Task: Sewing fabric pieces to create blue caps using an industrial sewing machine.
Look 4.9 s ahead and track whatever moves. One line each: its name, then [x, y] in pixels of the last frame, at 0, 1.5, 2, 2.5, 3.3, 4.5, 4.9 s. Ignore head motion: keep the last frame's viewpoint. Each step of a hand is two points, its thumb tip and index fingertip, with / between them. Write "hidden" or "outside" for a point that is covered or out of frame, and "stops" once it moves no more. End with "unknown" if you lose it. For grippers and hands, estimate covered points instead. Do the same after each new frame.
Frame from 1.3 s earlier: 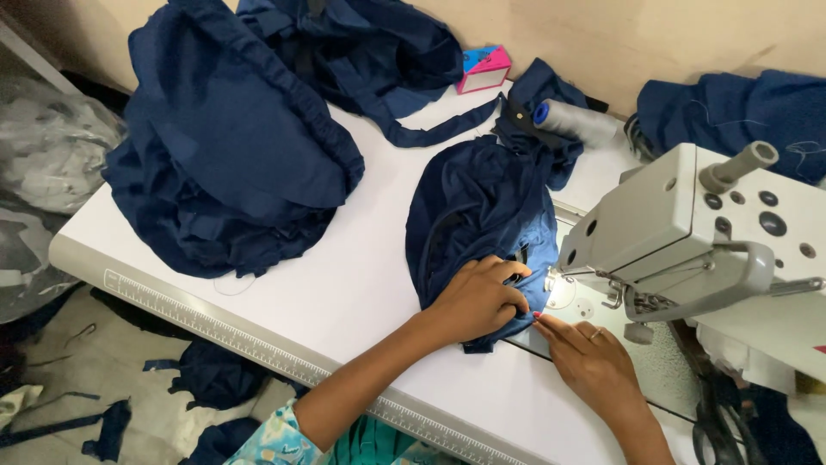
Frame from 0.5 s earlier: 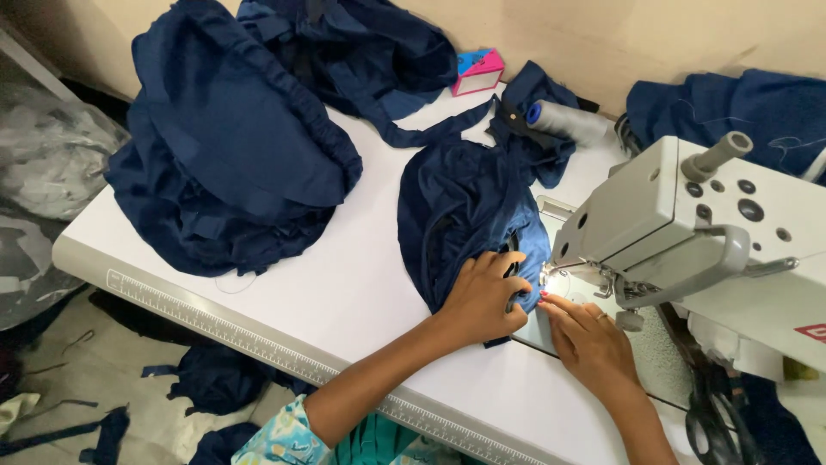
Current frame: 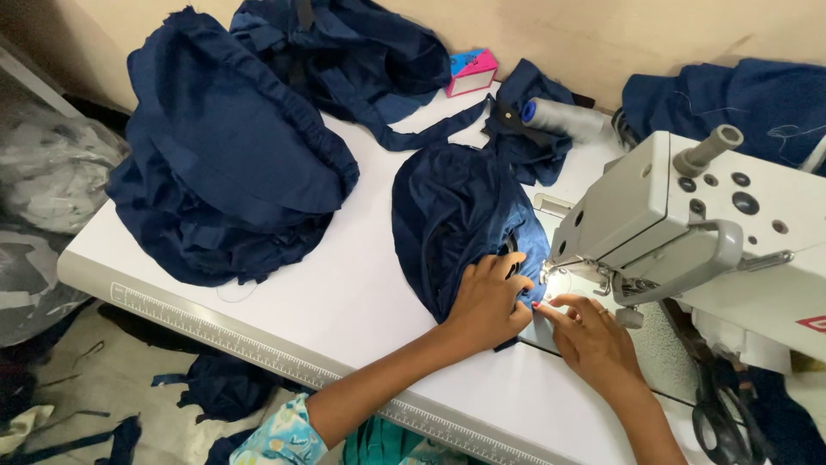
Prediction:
navy blue fabric cap: [465, 229] [462, 228] [451, 230] [443, 235] [438, 236] [453, 263] [454, 251]
left hand: [516, 307]/[524, 287] [504, 326]/[523, 321] [513, 323]/[530, 310] [524, 314]/[536, 291] [533, 298]/[536, 274] [375, 240]/[366, 214] [501, 337]/[521, 290]
right hand: [557, 328]/[539, 309] [545, 341]/[534, 321] [552, 335]/[540, 313] [555, 329]/[546, 301] [552, 327]/[550, 295] [560, 330]/[569, 298] [489, 369]/[508, 328]

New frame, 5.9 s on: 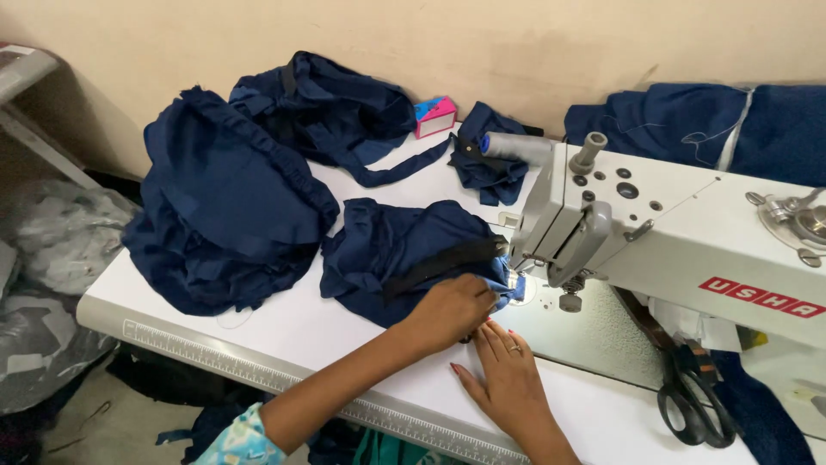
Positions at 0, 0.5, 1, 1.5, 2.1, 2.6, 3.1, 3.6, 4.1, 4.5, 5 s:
navy blue fabric cap: [408, 256] [415, 255] [406, 254] [406, 257] [406, 258] [400, 263] [399, 266] [400, 270] [399, 277] [405, 278] [402, 287]
left hand: [480, 307]/[489, 292] [466, 304]/[476, 283] [470, 299]/[479, 286] [496, 306]/[495, 289] [490, 309]/[487, 306] [488, 309]/[486, 306] [490, 305]/[490, 300] [486, 314]/[485, 313] [493, 310]/[495, 303] [488, 317]/[488, 314] [497, 311]/[495, 309]
right hand: [457, 367]/[478, 324] [438, 361]/[475, 308] [430, 370]/[465, 323] [430, 370]/[461, 332] [436, 367]/[460, 340] [441, 365]/[462, 337] [434, 368]/[456, 339] [438, 371]/[456, 345] [446, 371]/[466, 341] [447, 373]/[462, 348] [451, 371]/[467, 351]

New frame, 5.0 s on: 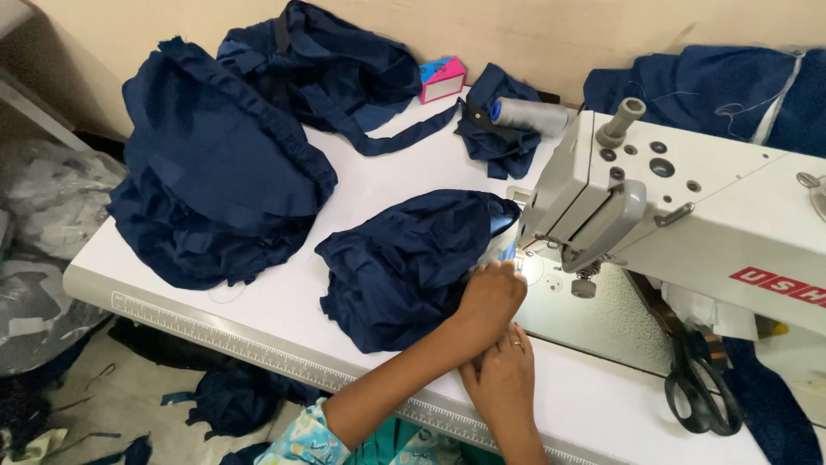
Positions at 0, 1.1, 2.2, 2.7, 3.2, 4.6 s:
navy blue fabric cap: [413, 265] [424, 264] [433, 260] [434, 259] [435, 263] [436, 256]
left hand: [512, 293]/[510, 291] [512, 294]/[513, 287] [343, 326]/[348, 311] [336, 322]/[345, 309] [334, 322]/[343, 309] [348, 296]/[350, 287]
right hand: [462, 354]/[480, 334] [462, 354]/[483, 326] [440, 331]/[418, 309] [449, 323]/[426, 306] [462, 356]/[446, 339] [405, 353]/[392, 331]

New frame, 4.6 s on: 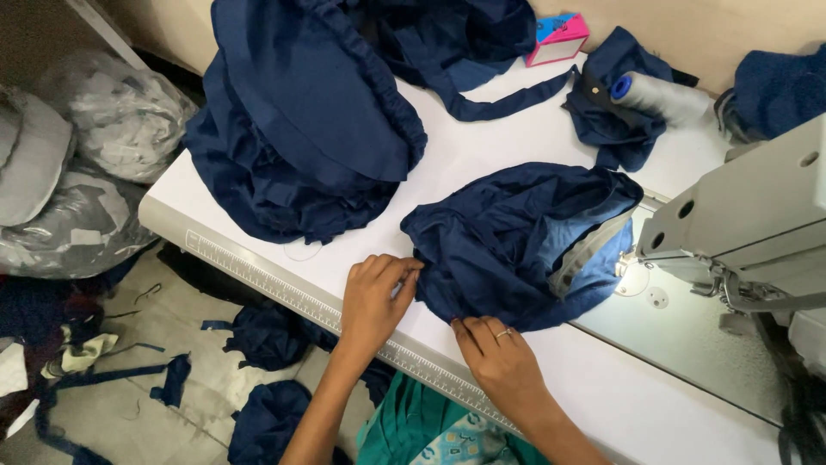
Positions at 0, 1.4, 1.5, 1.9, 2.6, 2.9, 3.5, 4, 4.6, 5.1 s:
left hand: [416, 275]/[420, 265] [448, 337]/[468, 308] [446, 338]/[465, 314] [446, 341]/[467, 318] [450, 337]/[466, 316] [446, 332]/[466, 314] [493, 366]/[513, 337] [484, 360]/[512, 343] [484, 356]/[513, 341] [493, 358]/[521, 344]
right hand: [470, 345]/[459, 319] [475, 339]/[474, 323] [492, 342]/[488, 325] [532, 340]/[520, 325] [539, 348]/[524, 327] [535, 347]/[520, 326] [561, 348]/[549, 326] [592, 345]/[574, 323] [618, 335]/[592, 303] [610, 325]/[596, 301]

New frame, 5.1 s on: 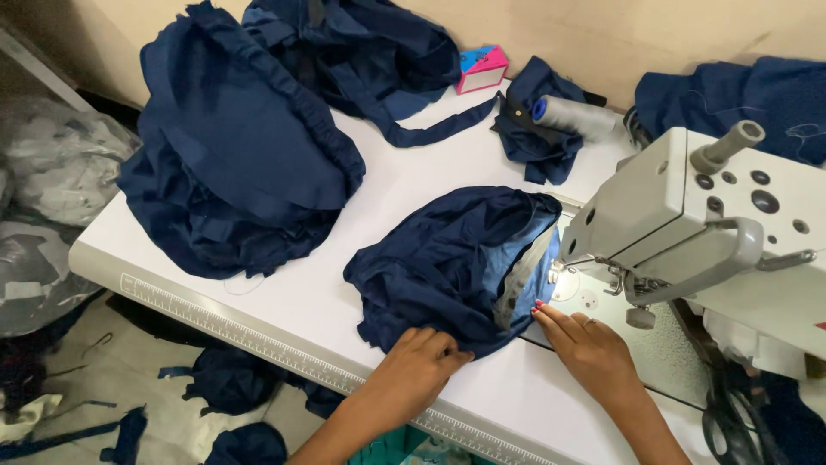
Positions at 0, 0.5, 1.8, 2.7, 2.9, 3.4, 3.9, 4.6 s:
navy blue fabric cap: [456, 270] [457, 268] [464, 262] [465, 260] [467, 260] [468, 257] [476, 251] [481, 248]
left hand: [445, 371]/[470, 355] [467, 369]/[487, 352] [504, 353]/[517, 334] [506, 354]/[518, 334] [506, 354]/[519, 334] [509, 351]/[521, 332] [521, 335]/[533, 317] [535, 332]/[540, 313]
right hand: [553, 330]/[538, 307] [559, 320]/[547, 301] [578, 323]/[549, 295] [566, 336]/[539, 309] [565, 340]/[540, 314] [559, 334]/[544, 313] [571, 322]/[555, 297] [567, 324]/[551, 304]

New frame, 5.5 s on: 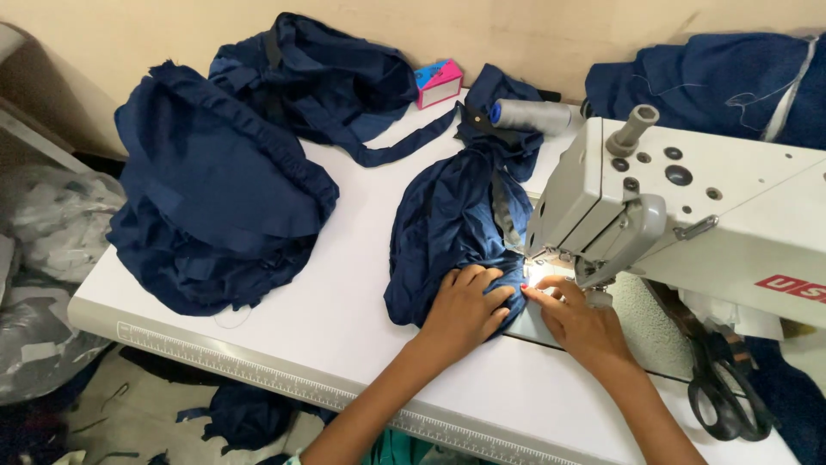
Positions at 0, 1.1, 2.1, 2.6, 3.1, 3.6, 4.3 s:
navy blue fabric cap: [458, 238] [459, 234] [454, 226] [453, 227] [448, 232] [450, 232] [441, 235]
left hand: [505, 314]/[510, 289] [493, 301]/[508, 281] [505, 294]/[509, 264] [499, 293]/[506, 269] [511, 299]/[507, 277] [507, 302]/[511, 288] [507, 309]/[515, 281]

